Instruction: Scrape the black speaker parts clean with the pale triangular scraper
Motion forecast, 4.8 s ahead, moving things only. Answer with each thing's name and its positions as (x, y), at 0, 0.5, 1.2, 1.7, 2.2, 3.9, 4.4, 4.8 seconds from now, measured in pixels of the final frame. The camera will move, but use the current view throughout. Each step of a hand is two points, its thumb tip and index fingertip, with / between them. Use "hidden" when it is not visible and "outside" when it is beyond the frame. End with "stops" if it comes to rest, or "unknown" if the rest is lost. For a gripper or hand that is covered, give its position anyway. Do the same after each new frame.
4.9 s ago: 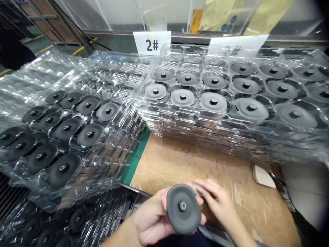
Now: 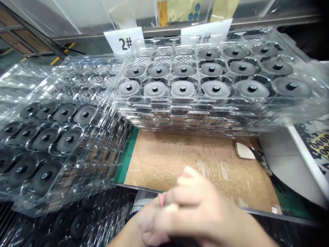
black speaker part: (173, 201) (174, 204) (175, 190) (174, 189) (143, 177) hidden hidden hidden
black speaker part: hidden hidden hidden hidden hidden hidden outside (221, 206)
left hand: (171, 195)/(183, 197) (157, 186)/(189, 190) (179, 211)/(158, 170) (181, 214)/(167, 163) (127, 187)/(143, 180) unknown
right hand: (175, 208)/(165, 214) (184, 183)/(176, 181) (194, 178)/(189, 171) (183, 201)/(184, 195) (178, 148)/(175, 151) outside outside unknown

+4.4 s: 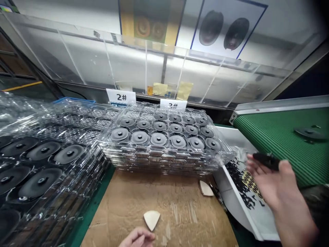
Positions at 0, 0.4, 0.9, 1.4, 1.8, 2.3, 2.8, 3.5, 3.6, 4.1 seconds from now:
black speaker part: (267, 161) (185, 242) (145, 233) (136, 238) (136, 244) outside outside (139, 244) (139, 245) (138, 241)

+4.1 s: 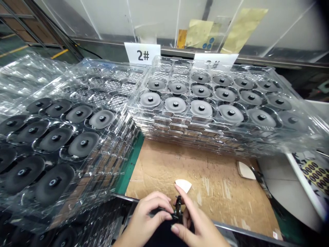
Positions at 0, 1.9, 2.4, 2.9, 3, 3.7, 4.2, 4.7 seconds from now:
black speaker part: (178, 208) outside (215, 231) outside outside outside (184, 197) (188, 206)
left hand: (170, 216)/(173, 216) outside (211, 206)/(202, 210) (250, 222)/(236, 231) outside (182, 224)/(183, 239) (181, 179)/(179, 190) (175, 191)/(183, 195)

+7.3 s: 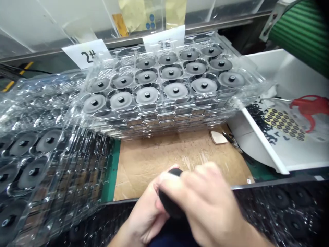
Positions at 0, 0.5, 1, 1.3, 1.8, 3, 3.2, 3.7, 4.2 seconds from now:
pale triangular scraper: (170, 160) (177, 157) (184, 167) (175, 174) (149, 199) (189, 182) (189, 193) (173, 198) (183, 179)
black speaker part: (161, 184) (174, 191) (161, 177) (151, 174) (147, 182) (177, 189) (175, 186) (167, 182) (158, 176)
right hand: (181, 204)/(165, 199) (182, 167)/(170, 160) (182, 173)/(177, 163) (174, 173)/(170, 169) (141, 189)/(130, 188) (202, 204)/(188, 193) (199, 202)/(185, 199) (188, 190)/(175, 186) (183, 179)/(178, 176)

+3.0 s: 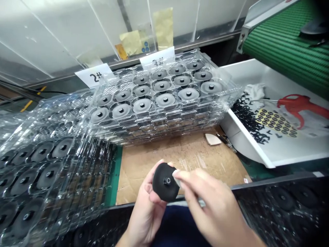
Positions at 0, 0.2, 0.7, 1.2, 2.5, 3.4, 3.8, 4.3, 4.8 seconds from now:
pale triangular scraper: (179, 178) (179, 188) (164, 194) (177, 180) (172, 244) (157, 210) (167, 170) (183, 171) (153, 176)
black speaker part: (166, 182) (165, 180) (159, 178) (153, 175) (148, 186) (154, 194) (152, 201) (152, 197) (148, 189)
left hand: (155, 184)/(160, 163) (154, 183)/(158, 162) (146, 181)/(151, 161) (143, 179)/(147, 162) (139, 187)/(149, 169) (157, 199)/(157, 170) (145, 207)/(160, 179) (135, 203)/(159, 178) (136, 200)/(150, 175)
right hand: (186, 192)/(173, 183) (183, 191)/(171, 188) (175, 182)/(164, 179) (178, 179)/(173, 177) (171, 227)/(161, 239) (161, 202)/(148, 202) (174, 171)/(163, 169) (182, 174)/(176, 167) (161, 177)/(152, 174)

